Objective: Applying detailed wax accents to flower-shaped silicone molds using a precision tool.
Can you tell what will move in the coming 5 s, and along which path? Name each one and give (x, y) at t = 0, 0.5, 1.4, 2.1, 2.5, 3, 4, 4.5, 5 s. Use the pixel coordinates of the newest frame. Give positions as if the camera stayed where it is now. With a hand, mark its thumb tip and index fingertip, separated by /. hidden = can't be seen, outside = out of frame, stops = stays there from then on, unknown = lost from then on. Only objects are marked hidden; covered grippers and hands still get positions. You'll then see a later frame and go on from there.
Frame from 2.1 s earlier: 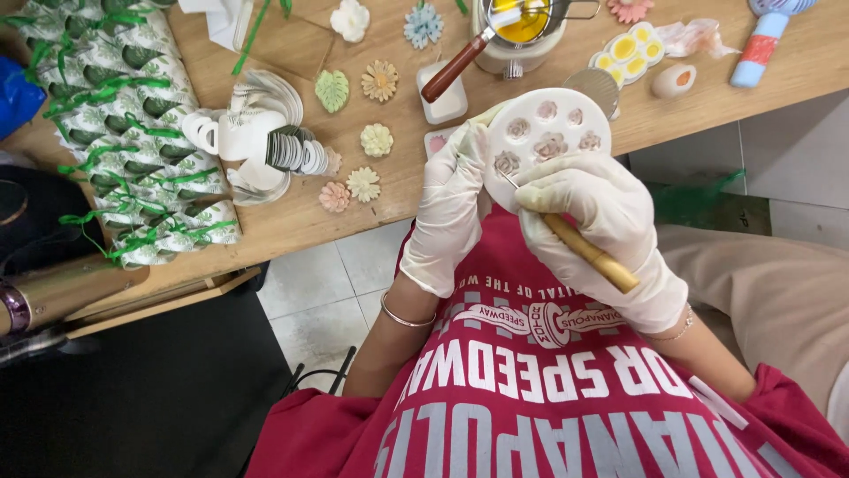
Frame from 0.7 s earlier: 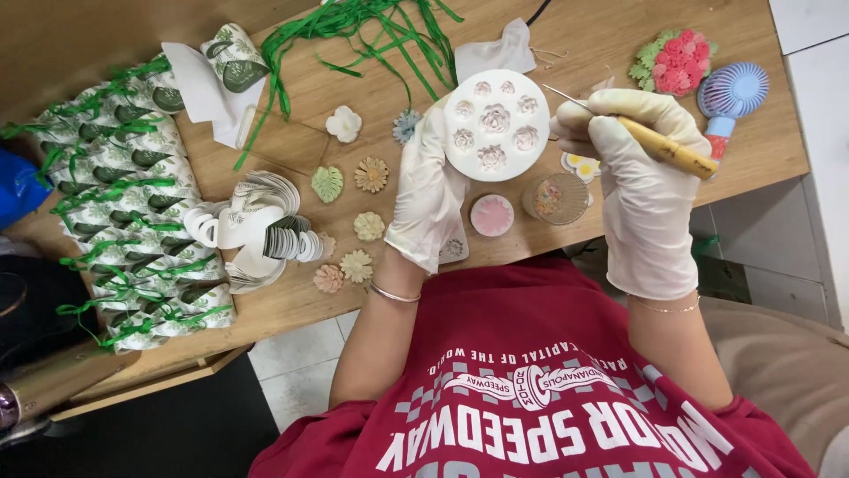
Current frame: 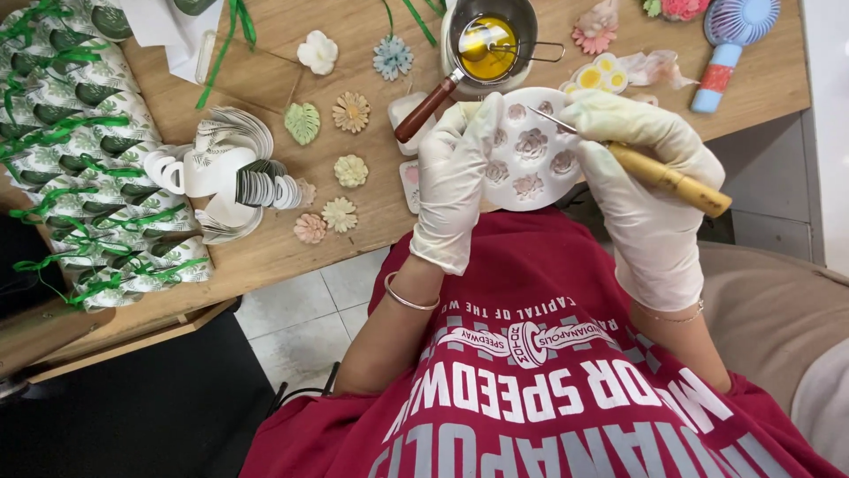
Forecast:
round white silicone flower mold: (532, 149) (519, 138) (504, 122) (508, 117) (514, 117) (509, 121) (511, 128) (507, 126) (483, 52)
wooden-handled needle tool: (642, 166) (613, 136) (586, 130) (550, 167) (571, 159) (582, 136) (618, 94) (599, 111) (659, 69)
left hand: (488, 108)/(501, 111) (481, 93)/(495, 108) (474, 86)/(481, 100) (477, 81)/(489, 93) (470, 77)/(488, 78) (471, 80)/(486, 75) (480, 87)/(496, 77) (477, 89)/(488, 74) (484, 60)/(468, 48)
right hand: (583, 140)/(592, 120) (567, 116)/(574, 109) (539, 107)/(545, 100) (514, 124)/(526, 109) (533, 123)/(540, 107) (534, 107)/(545, 96) (566, 83)/(575, 80) (544, 98)/(553, 97) (626, 35)/(616, 35)

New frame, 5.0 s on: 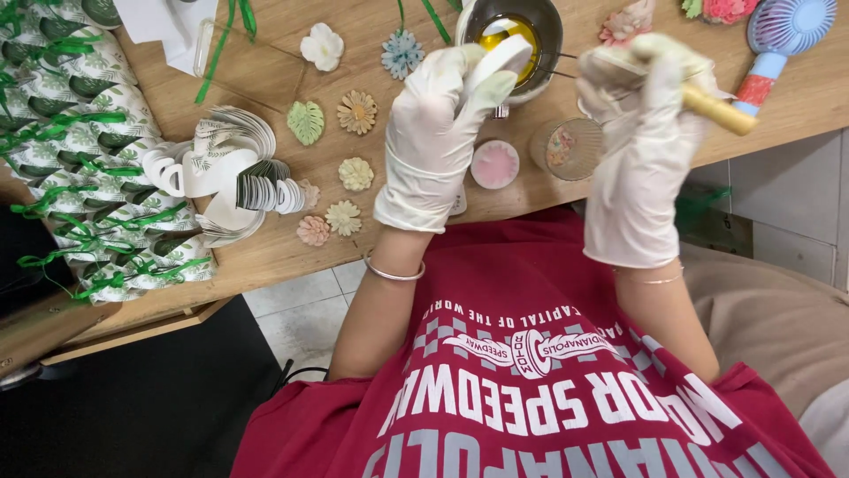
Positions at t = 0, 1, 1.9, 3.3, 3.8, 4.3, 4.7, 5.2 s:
round white silicone flower mold: (499, 66) (548, 11) (538, 36) (578, 229) (578, 228) (570, 239) (570, 245) (575, 256)
wooden-handled needle tool: (696, 101) hidden hidden (786, 296) (803, 299) (737, 288) (705, 257) (700, 251)
left hand: (500, 76)/(483, 61) (496, 37)/outside (479, 40)/(508, 2) (519, 255)/(536, 199) (505, 258)/(508, 214) (545, 280)/(545, 192) (552, 216)/(560, 182) (554, 252)/(590, 211)
right hand: (663, 59)/(651, 56) (599, 33)/(569, 37) (606, 50)/(596, 35) (703, 266)/(713, 281) (739, 276)/(724, 290) (681, 241)/(707, 234) (647, 238)/(664, 219) (651, 236)/(649, 201)

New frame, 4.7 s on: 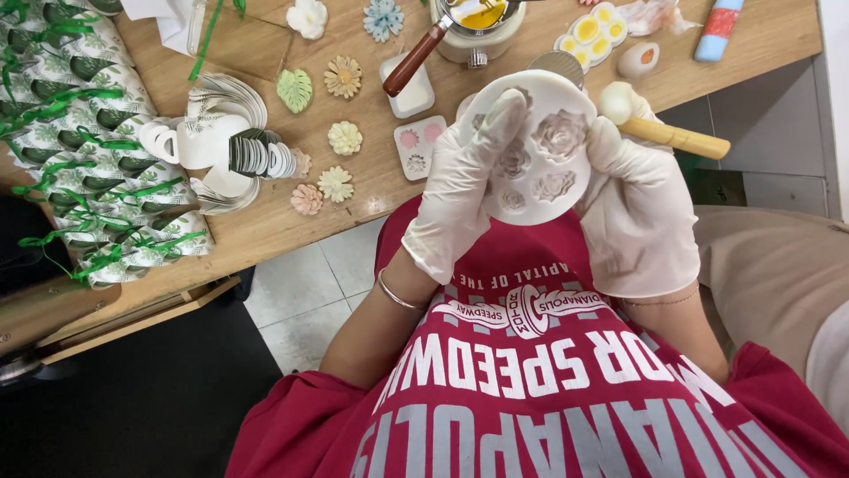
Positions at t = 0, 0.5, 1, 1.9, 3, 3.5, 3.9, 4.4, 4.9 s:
round white silicone flower mold: (536, 149) (540, 155) (541, 157) (514, 114) (541, 108) (543, 120) (529, 120) (488, 116) (476, 94)
wooden-handled needle tool: (657, 133) (654, 136) (668, 143) (635, 142) (632, 145) (658, 129) (662, 146) (734, 220) (635, 206)
left hand: (513, 113)/(522, 96) (511, 125)/(549, 110) (517, 118)/(542, 100) (469, 97)/(491, 76) (529, 111)/(522, 84) (530, 127)/(558, 92) (500, 120)/(552, 82) (428, 107)/(514, 75) (433, 80)/(512, 60)
right hand: (602, 125)/(616, 106) (608, 128)/(602, 99) (607, 127)/(617, 124) (580, 122)/(584, 124) (616, 110)/(562, 92) (618, 105)/(594, 84) (615, 113)/(613, 110) (660, 172)/(659, 167) (568, 163)/(581, 158)

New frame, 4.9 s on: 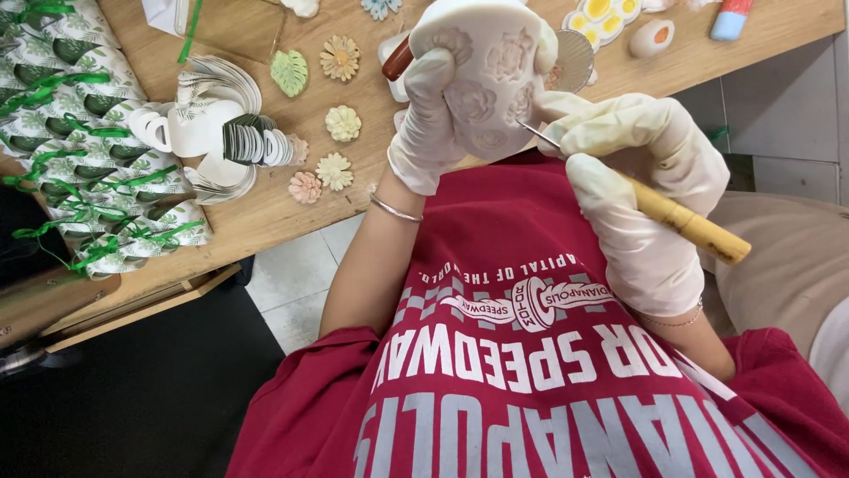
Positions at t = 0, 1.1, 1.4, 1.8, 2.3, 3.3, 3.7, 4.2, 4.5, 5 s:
round white silicone flower mold: (483, 77) outside outside outside outside outside outside outside outside outside
wooden-handled needle tool: (653, 203) outside outside outside outside outside outside outside outside outside
left hand: (437, 61)/(523, 38) outside outside outside outside outside outside outside outside outside
right hand: (581, 154)/(596, 150) outside outside outside outside outside outside (716, 7)/(707, 11) outside outside

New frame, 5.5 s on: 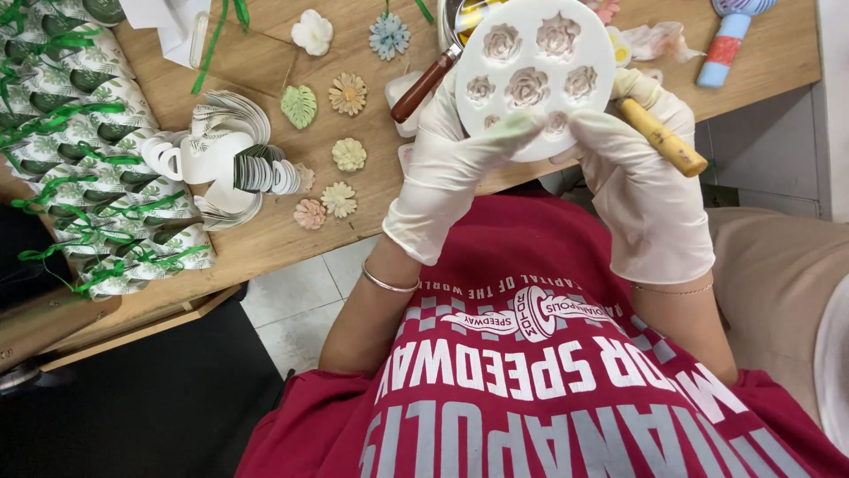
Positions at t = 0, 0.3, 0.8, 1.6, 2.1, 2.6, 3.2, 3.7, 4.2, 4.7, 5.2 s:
round white silicone flower mold: (535, 80) (568, 95) (534, 84) (483, 54) (482, 51) (473, 57) (471, 61) (465, 55) (469, 56) (465, 54) (453, 53)
wooden-handled needle tool: (647, 125) (686, 144) (669, 138) (622, 113) (614, 75) (608, 65) (597, 75) (587, 88) (596, 85) (593, 88) (577, 48)
left hand: (528, 110)/(522, 45) (523, 147)/(542, 110) (542, 127)/(513, 76) (497, 101)/(457, 73) (488, 88)/(456, 61) (482, 90)/(453, 63) (475, 91)/(456, 68) (473, 81)/(444, 58) (474, 79)/(454, 59) (466, 79)/(451, 65) (420, 77)/(428, 56)
right hand: (583, 114)/(588, 75) (630, 138)/(616, 75) (617, 107)/(635, 89) (561, 96)/(556, 94) (558, 73)/(552, 71) (562, 74)/(545, 81) (550, 78)/(537, 80) (537, 79)/(530, 81) (548, 79)/(538, 75) (551, 80)/(541, 78) (541, 34)/(540, 32)

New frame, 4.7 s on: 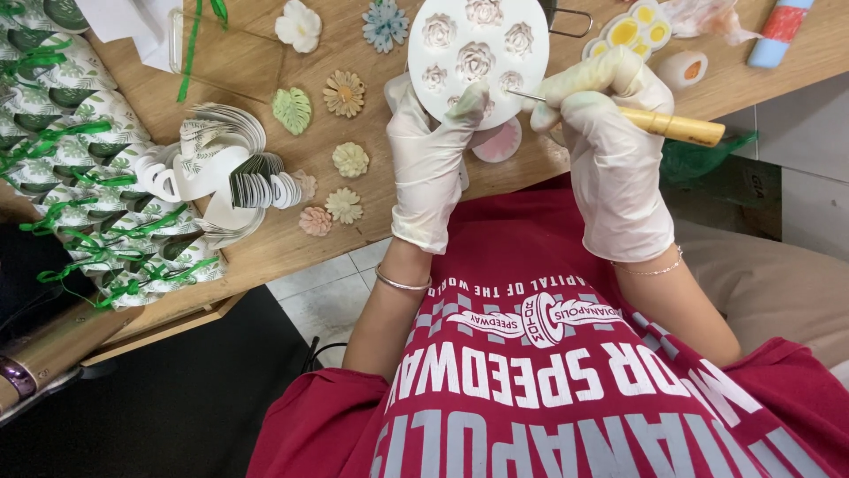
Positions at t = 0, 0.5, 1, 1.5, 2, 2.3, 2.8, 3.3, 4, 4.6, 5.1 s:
round white silicone flower mold: (478, 58) (463, 62) (469, 50) (478, 51) (492, 34) (494, 32) (492, 40) (513, 48) (498, 54) (499, 53) (497, 63)
wooden-handled needle tool: (633, 118) (616, 57) (622, 159) (626, 151) (637, 134) (658, 138) (628, 140) (654, 83) (651, 49) (635, 62) (647, 54)
left hand: (478, 92)/(461, 68) (423, 97)/(433, 62) (464, 102)/(456, 82) (479, 110)/(462, 85) (487, 80)/(484, 77) (489, 73)/(475, 42) (499, 100)/(479, 78) (502, 102)/(486, 77) (474, 99)/(468, 66) (487, 101)/(481, 91) (469, 104)/(475, 90)
right hand: (580, 103)/(568, 102) (571, 38)/(571, 36) (552, 133)/(553, 121) (556, 120)/(561, 115) (569, 120)/(574, 105) (584, 103)/(590, 96) (558, 111)/(557, 97) (575, 79)/(571, 81) (608, 71)/(590, 84) (566, 78)/(561, 85) (591, 82)/(581, 87)

